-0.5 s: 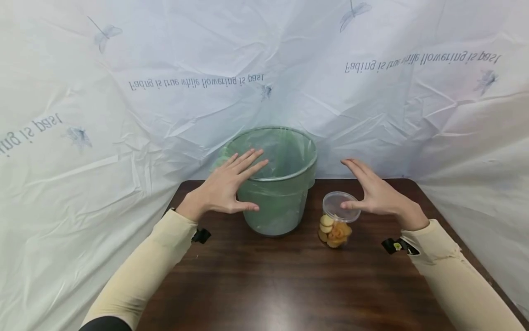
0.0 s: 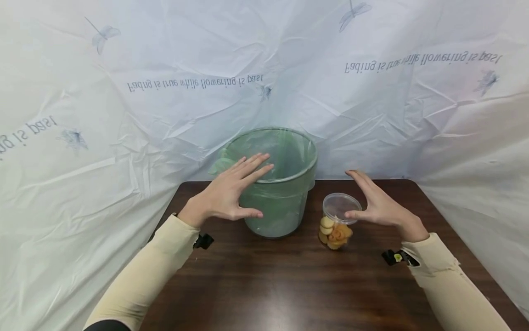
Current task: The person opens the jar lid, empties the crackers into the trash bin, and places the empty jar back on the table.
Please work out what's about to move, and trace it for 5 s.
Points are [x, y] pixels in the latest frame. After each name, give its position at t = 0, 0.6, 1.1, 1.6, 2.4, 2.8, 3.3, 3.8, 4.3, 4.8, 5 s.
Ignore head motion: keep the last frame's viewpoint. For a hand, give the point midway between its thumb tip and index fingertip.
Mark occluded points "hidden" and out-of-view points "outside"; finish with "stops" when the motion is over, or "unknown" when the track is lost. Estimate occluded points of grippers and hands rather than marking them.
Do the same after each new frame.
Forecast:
left hand: [269, 192] [273, 198] [275, 206] [277, 214] [282, 227] [282, 227] [283, 227] [285, 231] [287, 234] stops
right hand: [348, 194] [351, 201] [350, 205] [354, 207] [353, 214] [351, 216] [347, 218] [343, 218] stops

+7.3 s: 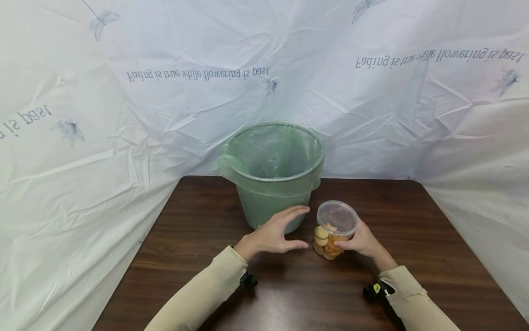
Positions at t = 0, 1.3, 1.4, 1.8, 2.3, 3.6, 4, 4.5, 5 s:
left hand: [312, 230] [323, 227] unknown

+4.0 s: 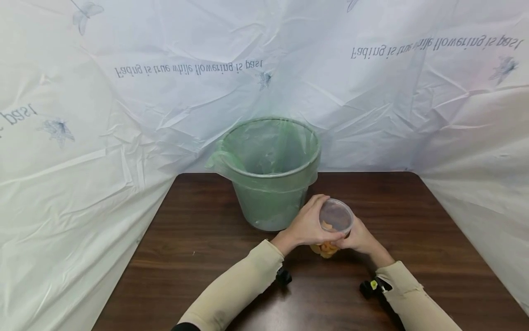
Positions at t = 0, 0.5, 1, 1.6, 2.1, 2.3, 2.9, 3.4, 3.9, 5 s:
left hand: [341, 216] [341, 216] [340, 218] [338, 218] [336, 218] [337, 218] [336, 216] [332, 215] [327, 215] [333, 219]

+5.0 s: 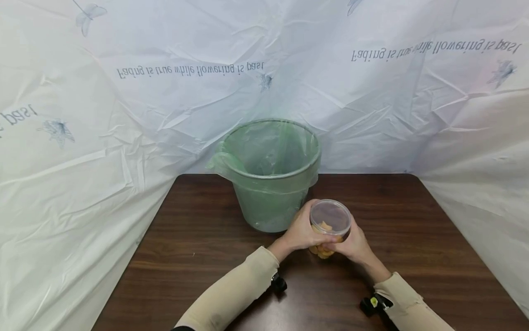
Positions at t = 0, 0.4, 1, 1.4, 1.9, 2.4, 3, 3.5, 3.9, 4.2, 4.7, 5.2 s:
left hand: [333, 221] [334, 219] [334, 217] [336, 217] [337, 216] [336, 219] [334, 220] [333, 219] [329, 215] [332, 214] [338, 213] [341, 212]

